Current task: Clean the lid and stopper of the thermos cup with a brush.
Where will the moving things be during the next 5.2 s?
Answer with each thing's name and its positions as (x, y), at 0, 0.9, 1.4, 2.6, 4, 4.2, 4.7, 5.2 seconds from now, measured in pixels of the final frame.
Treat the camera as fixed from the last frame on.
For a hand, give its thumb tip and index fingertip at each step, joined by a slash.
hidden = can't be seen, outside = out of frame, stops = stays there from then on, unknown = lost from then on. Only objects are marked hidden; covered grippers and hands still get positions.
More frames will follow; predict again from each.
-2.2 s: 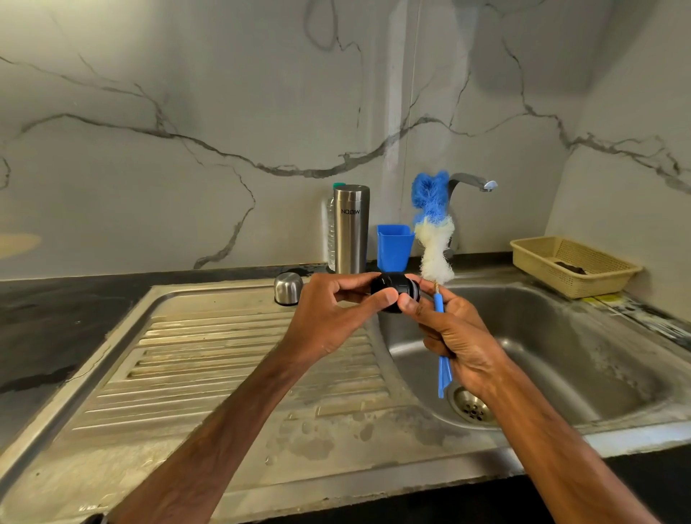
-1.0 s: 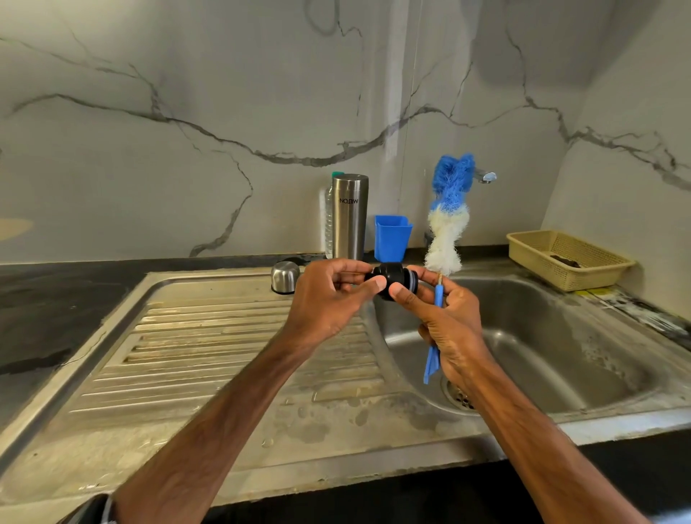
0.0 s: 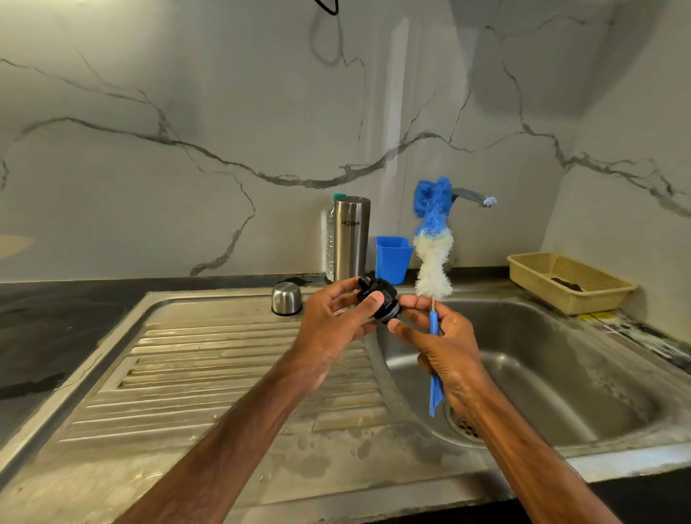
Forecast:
black thermos stopper: (380, 299) (364, 297) (368, 306) (369, 315) (389, 327) (391, 328) (396, 327) (377, 319)
blue and white bottle brush: (433, 281) (399, 303) (396, 297) (399, 316) (412, 324) (415, 322) (419, 317) (421, 336)
left hand: (379, 300)/(367, 283) (380, 313)/(362, 272) (392, 324)/(379, 280) (390, 336)/(378, 303) (377, 341)/(385, 303) (381, 342)/(385, 304) (395, 347)/(390, 304) (389, 334)/(374, 302)
right hand: (395, 326)/(404, 302) (411, 322)/(396, 346) (406, 313)/(392, 338) (411, 341)/(399, 363) (422, 351)/(414, 376) (424, 349)/(417, 377) (427, 345)/(421, 372) (436, 362)/(429, 388)

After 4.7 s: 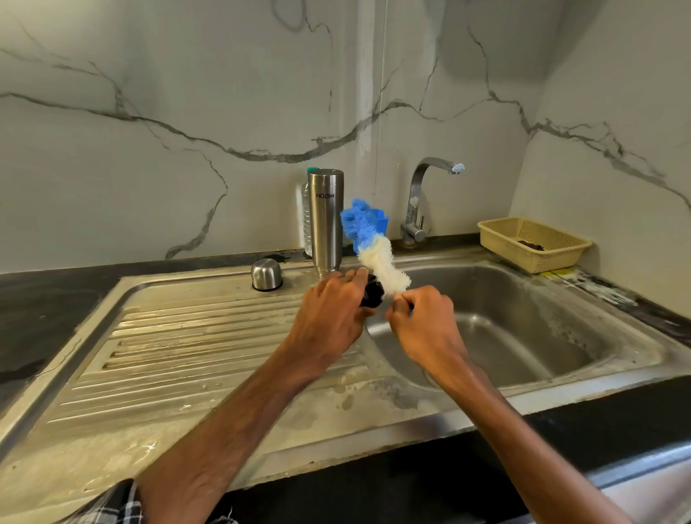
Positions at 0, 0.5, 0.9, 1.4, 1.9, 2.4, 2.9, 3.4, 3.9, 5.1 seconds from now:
black thermos stopper: (373, 292) (355, 285) (350, 281) (362, 287) (360, 288) (355, 281) (297, 247) (303, 261) (299, 263) hidden
steel thermos lid: (267, 274) (267, 274) (267, 274) (267, 274) (267, 274) (267, 274) (267, 274) (267, 274) hidden (312, 245)
blue and white bottle brush: (393, 280) (396, 297) (404, 247) (384, 254) (378, 257) (384, 251) (389, 242) (385, 245) (383, 248) (418, 243)
left hand: (372, 310)/(366, 270) (366, 299)/(351, 270) (367, 295)/(343, 263) (388, 293)/(369, 272) (384, 296)/(367, 276) (376, 290)/(362, 268) (311, 249)/(297, 245) (309, 260)/(293, 260) (303, 266)/(287, 262) (309, 244)/(306, 246)
right hand: (401, 305)/(397, 329) (411, 319)/(405, 344) (384, 251)/(383, 278) (373, 262)/(368, 290) (369, 263)/(365, 296) (384, 254)/(369, 282) (392, 265)/(374, 271) (388, 267)/(371, 272) (387, 266)/(370, 274) (422, 264)/(403, 269)

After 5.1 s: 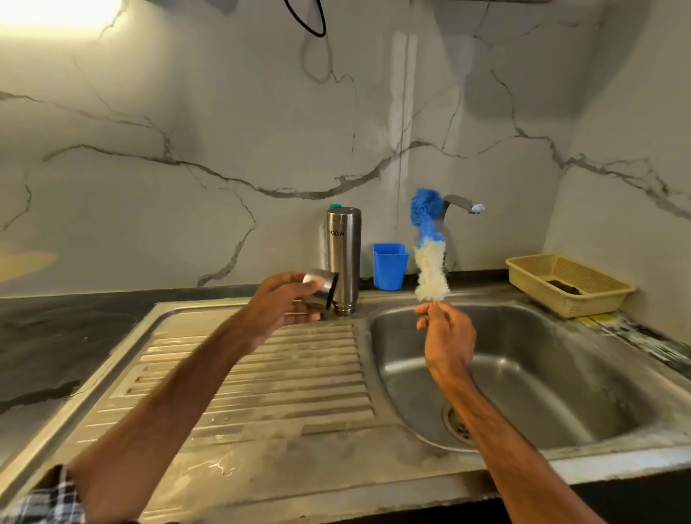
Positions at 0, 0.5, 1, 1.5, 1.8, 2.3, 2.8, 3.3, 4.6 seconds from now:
steel thermos lid: (320, 287) (325, 299) (309, 303) (315, 302) (330, 309) (334, 311) (338, 313) (337, 310) (341, 308)
blue and white bottle brush: (432, 285) (442, 323) (424, 315) (432, 308) (427, 313) (427, 313) (437, 310) (451, 306) (448, 317)
left hand: (320, 284)/(320, 284) (318, 288)/(326, 298) (312, 292)/(319, 300) (318, 292)/(322, 299) (328, 300)/(331, 300) (330, 299)/(336, 307) (338, 301)/(342, 309) (342, 306)/(342, 307) (341, 308)/(344, 297)
right hand: (435, 307)/(416, 311) (462, 338)/(454, 338) (450, 326)/(443, 318) (450, 324)/(448, 308) (451, 327)/(449, 309) (460, 324)/(451, 302) (468, 316)/(459, 297) (472, 317)/(466, 297) (473, 327)/(461, 319)

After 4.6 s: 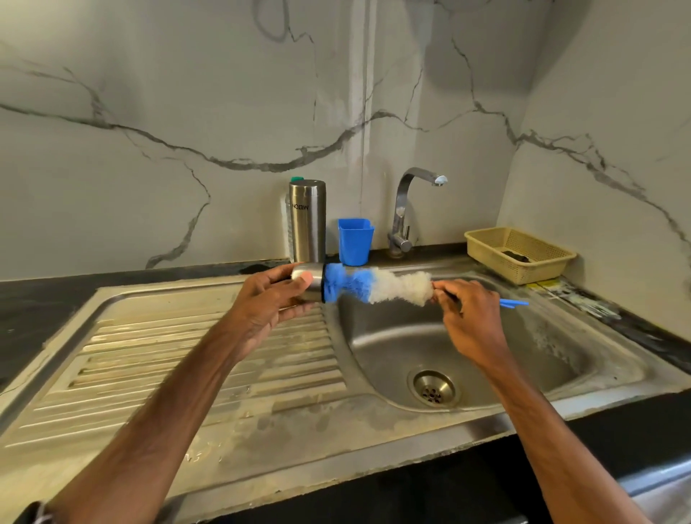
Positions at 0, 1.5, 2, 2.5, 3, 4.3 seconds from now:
steel thermos lid: (309, 282) (302, 288) (292, 279) (284, 277) (367, 293) (342, 289)
blue and white bottle brush: (415, 287) (401, 305) (404, 286) (418, 278) (395, 272) (375, 283)
left hand: (309, 282)/(312, 272) (303, 283)/(305, 276) (294, 267)/(304, 278) (289, 276)/(283, 271) (386, 314)/(360, 275) (332, 291)/(333, 281)
right hand: (439, 296)/(427, 289) (421, 310)/(414, 320) (430, 300)/(421, 283) (435, 292)/(426, 289) (395, 296)/(389, 304) (388, 295)/(382, 329)

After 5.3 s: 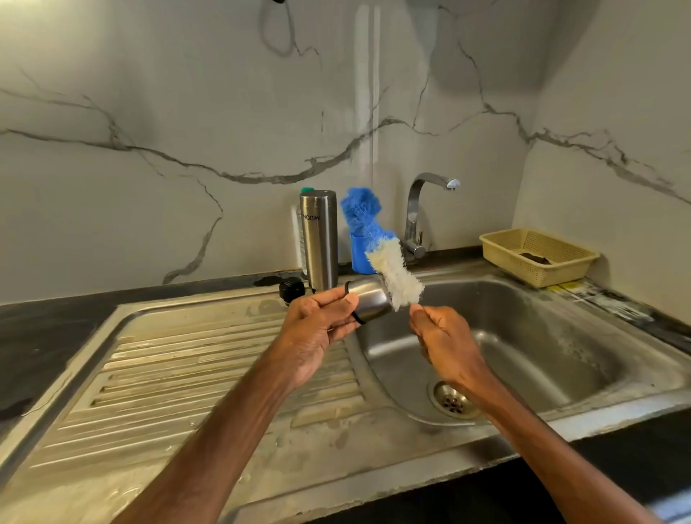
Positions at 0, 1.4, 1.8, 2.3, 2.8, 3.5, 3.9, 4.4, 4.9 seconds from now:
steel thermos lid: (368, 298) (362, 299) (363, 296) (352, 295) (350, 295) (342, 294) (340, 294) (351, 304) (355, 292)
blue and white bottle brush: (403, 287) (397, 295) (398, 292) (383, 301) (390, 300) (382, 301) (377, 306) (379, 300) (383, 295)
left hand: (353, 301)/(350, 292) (349, 299)/(347, 292) (347, 297)/(351, 291) (357, 304)/(358, 312) (357, 299)/(354, 300) (358, 316)/(356, 306) (364, 311)/(363, 306) (353, 296)/(354, 284) (342, 297)/(341, 297)
right hand: (411, 304)/(423, 341) (407, 312)/(418, 346) (407, 312)/(415, 346) (392, 319)/(401, 351) (401, 317)/(408, 351) (393, 318)/(405, 353) (390, 318)/(403, 353) (392, 316)/(401, 350) (389, 316)/(397, 351)

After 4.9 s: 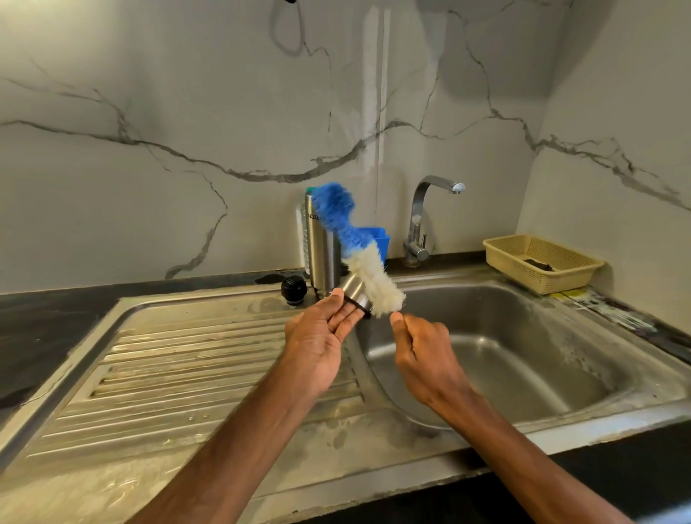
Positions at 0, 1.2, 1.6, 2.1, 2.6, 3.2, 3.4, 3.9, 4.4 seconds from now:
steel thermos lid: (357, 292) (367, 287) (367, 283) (370, 291) (357, 299) (364, 317) (351, 314) (357, 314) (367, 312)
blue and white bottle brush: (385, 296) (401, 284) (407, 286) (405, 287) (395, 300) (393, 303) (379, 312) (382, 307) (396, 298)
left hand: (344, 297)/(343, 297) (357, 306)/(363, 302) (353, 304)/(360, 298) (348, 304)/(357, 291) (330, 294)/(344, 285) (346, 299)/(360, 287) (339, 294)/(352, 291) (351, 299)/(365, 297) (344, 299)/(353, 289)
right hand: (391, 317)/(398, 352) (409, 302)/(422, 340) (413, 304)/(426, 343) (408, 303)/(423, 342) (402, 314)/(416, 353) (400, 318)/(413, 355) (391, 325)/(406, 364) (394, 321)/(412, 358) (403, 312)/(420, 348)

